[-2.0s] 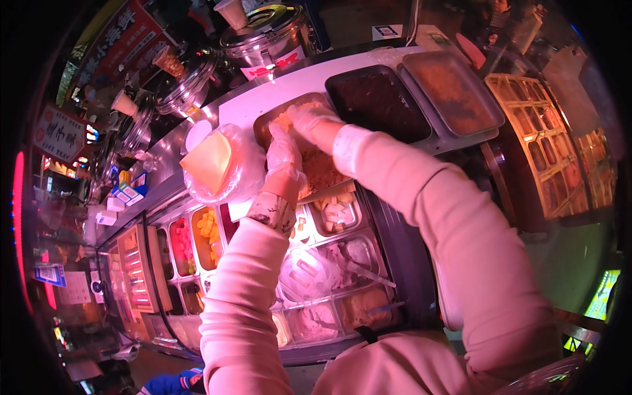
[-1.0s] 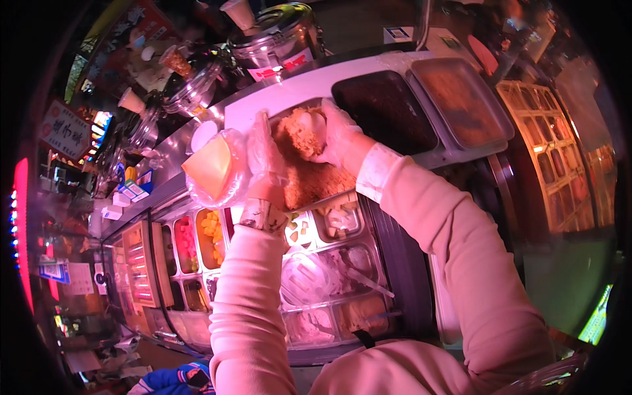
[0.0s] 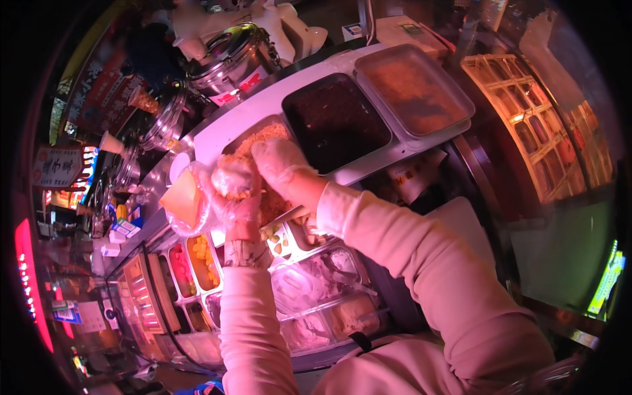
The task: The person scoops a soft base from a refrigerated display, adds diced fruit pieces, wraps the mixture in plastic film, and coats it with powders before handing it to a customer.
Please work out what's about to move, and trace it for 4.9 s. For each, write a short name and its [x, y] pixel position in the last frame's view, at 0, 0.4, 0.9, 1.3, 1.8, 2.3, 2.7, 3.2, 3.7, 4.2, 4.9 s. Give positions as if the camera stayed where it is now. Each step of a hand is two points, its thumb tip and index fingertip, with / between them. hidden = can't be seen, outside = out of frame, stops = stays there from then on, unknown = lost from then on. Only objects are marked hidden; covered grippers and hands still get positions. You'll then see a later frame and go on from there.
round crumb-coated ice cream bun: [233, 177] [229, 178] [291, 122] [334, 104] [342, 110] [336, 123] [336, 123] [331, 122] [332, 118] [335, 124] [338, 124]
left hand: [200, 173]/[220, 160] [197, 173]/[219, 161] [261, 98]/[282, 100] [358, 117]/[346, 96] [358, 107]/[342, 93] [319, 72]/[319, 90] [319, 60]/[324, 87] [299, 98]/[320, 129] [295, 105]/[319, 126] [295, 84]/[316, 111] [308, 96]/[322, 117]
right hand: [260, 163]/[269, 165] [315, 176]/[321, 178] [358, 167]/[357, 164] [357, 174]/[356, 169] [361, 156]/[358, 147] [352, 86]/[350, 98] [341, 75]/[345, 90] [345, 101]/[342, 121] [348, 100]/[346, 118] [318, 82]/[325, 94] [323, 96]/[329, 105]

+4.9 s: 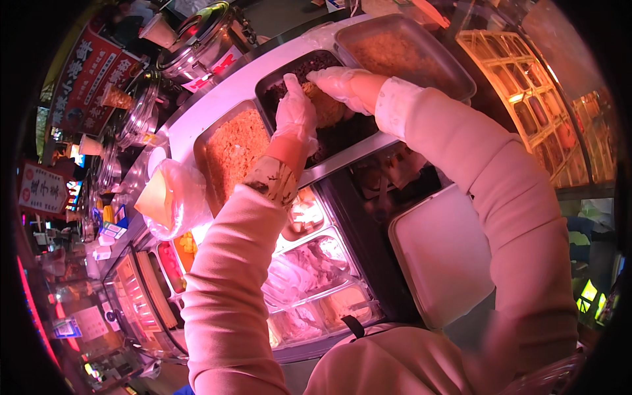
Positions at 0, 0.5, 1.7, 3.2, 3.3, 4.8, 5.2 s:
round crumb-coated ice cream bun: [322, 104] [329, 106] [335, 81] [171, 179] [172, 180] [174, 194] [174, 194]
clear plastic bag: [175, 201] [175, 201] [175, 201] [175, 201] [175, 201] [169, 217] [167, 216]
left hand: [287, 74]/[305, 96] [308, 70]/[313, 79] [275, 43]/[301, 56] [140, 187]/[159, 164] [141, 188]/[161, 164] [155, 178]/[154, 171] [147, 189]/[156, 192]
right hand: [304, 73]/[312, 82] [332, 79]/[334, 91] [365, 54]/[333, 56] [175, 136]/[169, 155] [177, 137]/[170, 156] [177, 168]/[173, 163] [178, 153]/[187, 152]

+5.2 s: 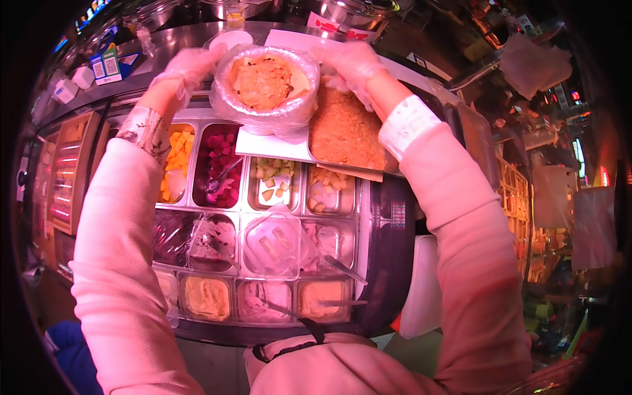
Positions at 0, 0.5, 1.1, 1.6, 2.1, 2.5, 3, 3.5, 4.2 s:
round crumb-coated ice cream bun: [263, 82] [263, 82] [285, 72] [164, 385] [157, 392] [155, 393] hidden hidden hidden
tan paper wrapper: [293, 83] [293, 83] [307, 78] hidden outside outside hidden hidden hidden
clear plastic bag: [265, 93] [274, 81] [280, 58] hidden outside outside outside outside hidden
left hand: [225, 51]/[220, 64] [232, 23]/[224, 37] outside unknown
right hand: [314, 57]/[316, 64] [314, 55]/[318, 51] outside unknown

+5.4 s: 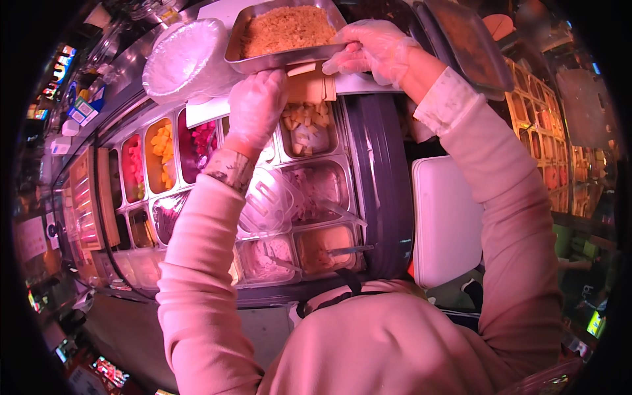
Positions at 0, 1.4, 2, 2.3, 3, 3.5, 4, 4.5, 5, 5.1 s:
metal tray of golden crumbs: [286, 33] [289, 48] stops
tan paper wrapper: [301, 70] [162, 44] [182, 58] stops
left hand: [278, 89]/[278, 79] [154, 56]/[148, 56] [143, 73]/[127, 67] [261, 265]/[258, 258] [327, 301]/[318, 288] [341, 299]/[330, 284] [330, 291]/[326, 275] [338, 300]/[333, 282] stops
right hand: [337, 35]/[338, 43] [176, 73]/[178, 70] [236, 15]/[220, 16] [463, 141]/[459, 157] [394, 125]/[389, 122] [379, 127]/[377, 127] unknown

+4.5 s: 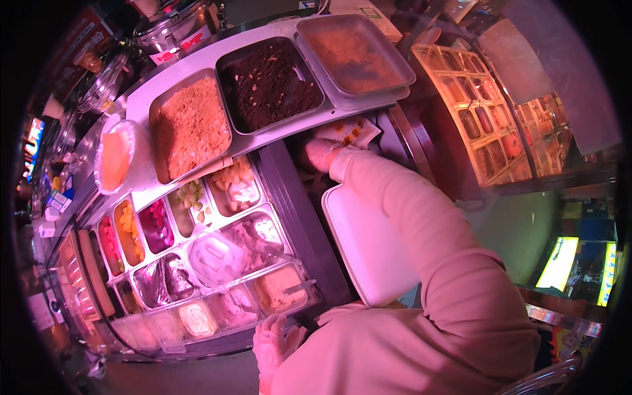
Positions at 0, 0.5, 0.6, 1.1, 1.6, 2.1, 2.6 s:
small golden bread piece: hidden hidden hidden [330, 151] [325, 246] [324, 371] [354, 383]
left hand: [297, 333]/[284, 319] [303, 334]/[290, 320] [302, 334]/[289, 321] [305, 335]/[294, 321] [325, 354]/[308, 345] [333, 379]/[306, 360] [358, 384]/[347, 377]

